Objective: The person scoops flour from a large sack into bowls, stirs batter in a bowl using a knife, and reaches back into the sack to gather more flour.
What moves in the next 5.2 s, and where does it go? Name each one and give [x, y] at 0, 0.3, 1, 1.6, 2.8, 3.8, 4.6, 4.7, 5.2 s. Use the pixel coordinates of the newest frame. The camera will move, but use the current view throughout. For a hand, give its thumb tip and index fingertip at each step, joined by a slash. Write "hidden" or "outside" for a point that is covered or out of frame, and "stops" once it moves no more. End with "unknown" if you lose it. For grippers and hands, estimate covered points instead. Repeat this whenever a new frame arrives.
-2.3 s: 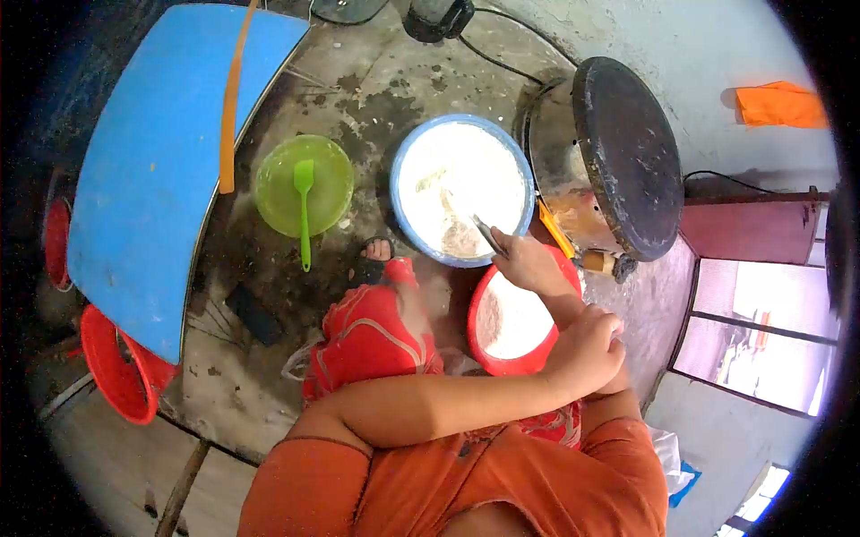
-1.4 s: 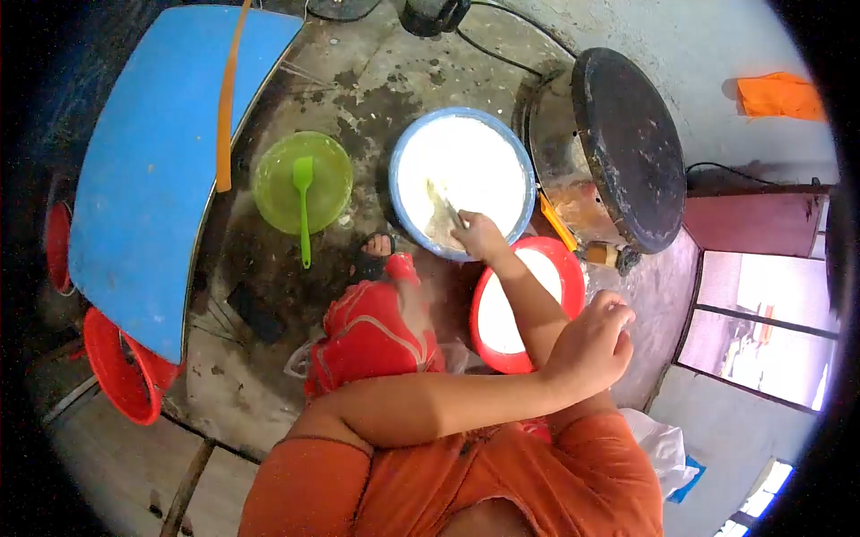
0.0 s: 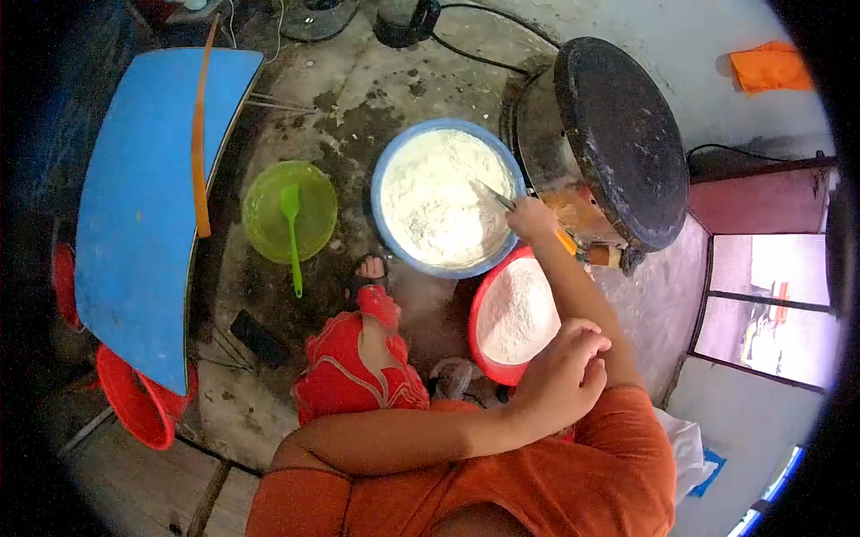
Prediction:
metal knife: [499, 197] [525, 196] [503, 190] [494, 184] [444, 228] [424, 237] [434, 211] [446, 211] [438, 206]
right hand: [510, 215]/[518, 211] [553, 217]/[562, 212] [524, 206]/[530, 203] [516, 201]/[519, 201] [458, 255]/[460, 240] [440, 259]/[436, 242] [440, 228]/[440, 228] [454, 236]/[458, 233] [446, 225]/[448, 227]

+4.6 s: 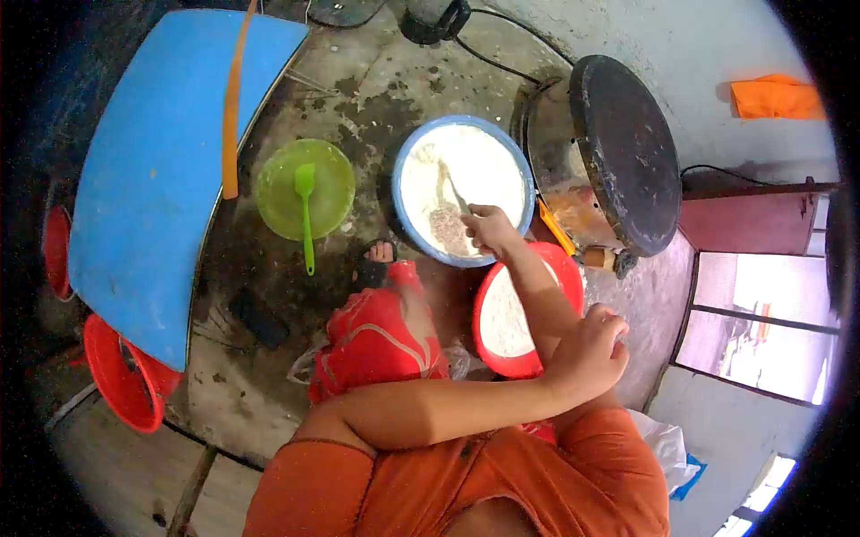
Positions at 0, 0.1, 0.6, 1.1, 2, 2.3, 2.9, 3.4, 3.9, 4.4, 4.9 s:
metal knife: [458, 197] [472, 197] [462, 194] [512, 214] [515, 201] [541, 198] [524, 196] [522, 193] [539, 189] [512, 193] [462, 236]
right hand: [463, 214]/[461, 215] [479, 221]/[480, 219] [470, 211]/[469, 214] [524, 240]/[535, 245] [526, 220]/[532, 219] [568, 220]/[568, 213] [539, 211]/[542, 211] [536, 208]/[541, 210] [568, 208]/[570, 204] [525, 207]/[530, 205] [474, 260]/[473, 246]

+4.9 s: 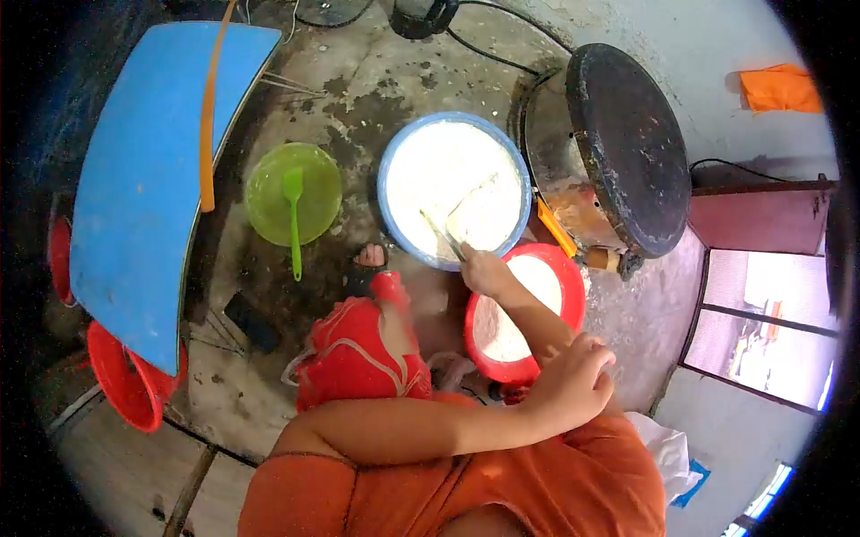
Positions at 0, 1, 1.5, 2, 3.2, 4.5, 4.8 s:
metal knife: [449, 240] [471, 255] [447, 217] [434, 218] [435, 212] [532, 211] [509, 202]
right hand: [461, 265]/[461, 250] [471, 264]/[474, 245] [449, 236]/[452, 227] [441, 242]/[444, 225] [446, 236]/[446, 221] [559, 229]/[563, 228] [517, 217]/[521, 215]

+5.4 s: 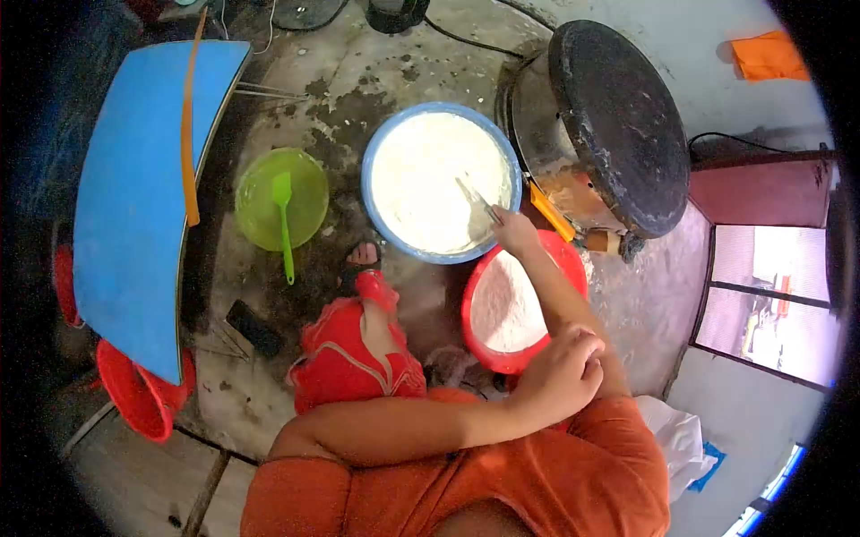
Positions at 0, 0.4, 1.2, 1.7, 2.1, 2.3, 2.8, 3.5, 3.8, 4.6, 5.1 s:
metal knife: [485, 205] [495, 220] [458, 233] [455, 210] [424, 212] [441, 209] [425, 209] [430, 205] [432, 233] [415, 220] [434, 224]
right hand: [499, 230]/[495, 218] [518, 258]/[509, 230] [486, 265]/[472, 236] [471, 241]/[472, 224] [431, 233]/[437, 213] [453, 237]/[456, 215] [427, 231]/[435, 218] [436, 229]/[437, 220] [454, 269]/[449, 240] [429, 249]/[425, 226] [453, 263]/[450, 231]

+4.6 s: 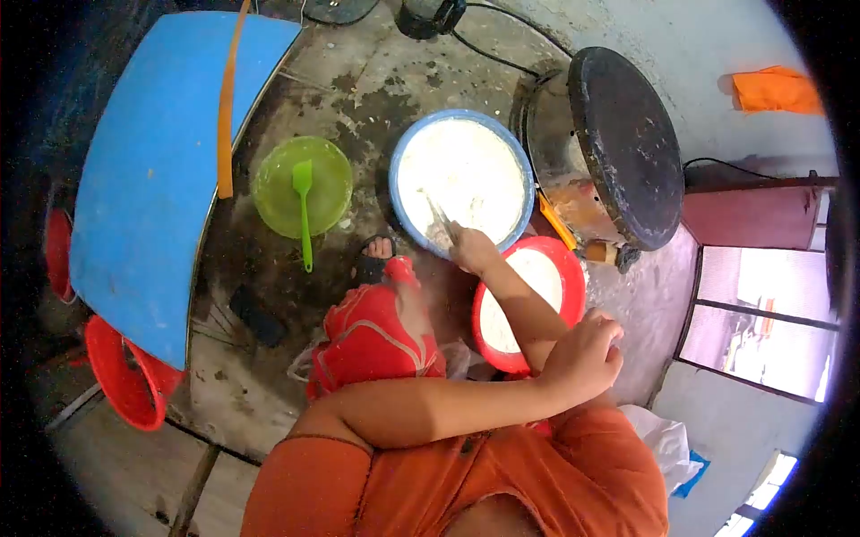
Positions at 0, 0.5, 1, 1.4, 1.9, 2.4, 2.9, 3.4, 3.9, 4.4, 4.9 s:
metal knife: [441, 217] [465, 220] [475, 211] [451, 210] [483, 237] [523, 221] [501, 209] [523, 215] [545, 199] [516, 191] [522, 178]
right hand: [453, 246]/[449, 223] [482, 257]/[479, 228] [484, 240]/[483, 226] [453, 231]/[456, 222] [500, 267]/[496, 252] [540, 249]/[540, 252] [512, 229]/[518, 228] [543, 233]/[550, 234] [567, 218]/[572, 213] [531, 209]/[536, 207] [541, 191]/[548, 193]

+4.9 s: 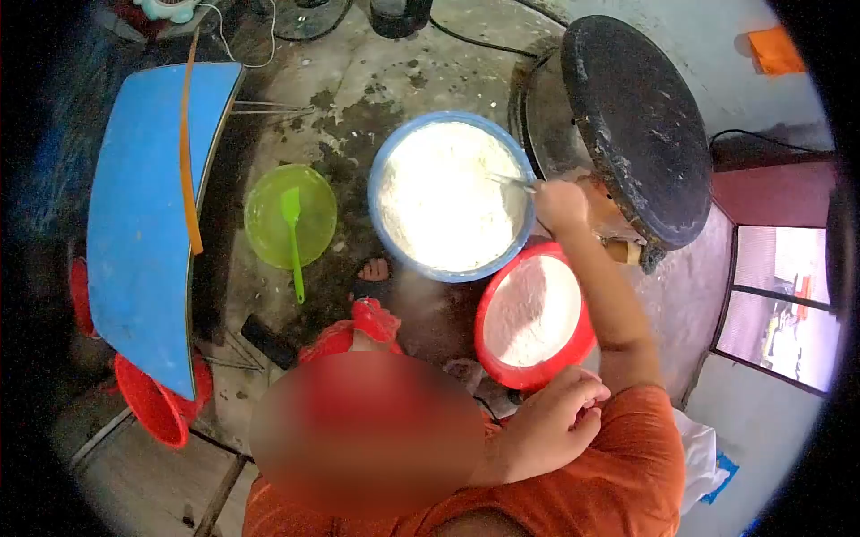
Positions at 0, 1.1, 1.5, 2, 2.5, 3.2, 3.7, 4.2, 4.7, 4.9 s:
metal knife: [516, 183] [523, 217] [517, 210] [544, 225] [509, 226] [480, 246] [466, 268] [492, 278] [479, 253] [495, 275]
left hand: [593, 412]/[602, 393] [596, 423]/[607, 405] [597, 422]/[606, 405] [598, 429]/[609, 412] [596, 423]/[605, 405] [598, 391]/[599, 376] [593, 389]/[597, 371] [593, 381]/[595, 362] [595, 376]/[597, 357] [594, 383]/[598, 366]
right hand: [539, 196]/[548, 197] [547, 237]/[554, 229] [538, 229]/[545, 225] [572, 247]/[581, 238] [533, 247]/[529, 234] [487, 273]/[491, 251] [483, 300]/[478, 278] [508, 310]/[499, 281] [488, 285]/[494, 263] [517, 310]/[504, 276]

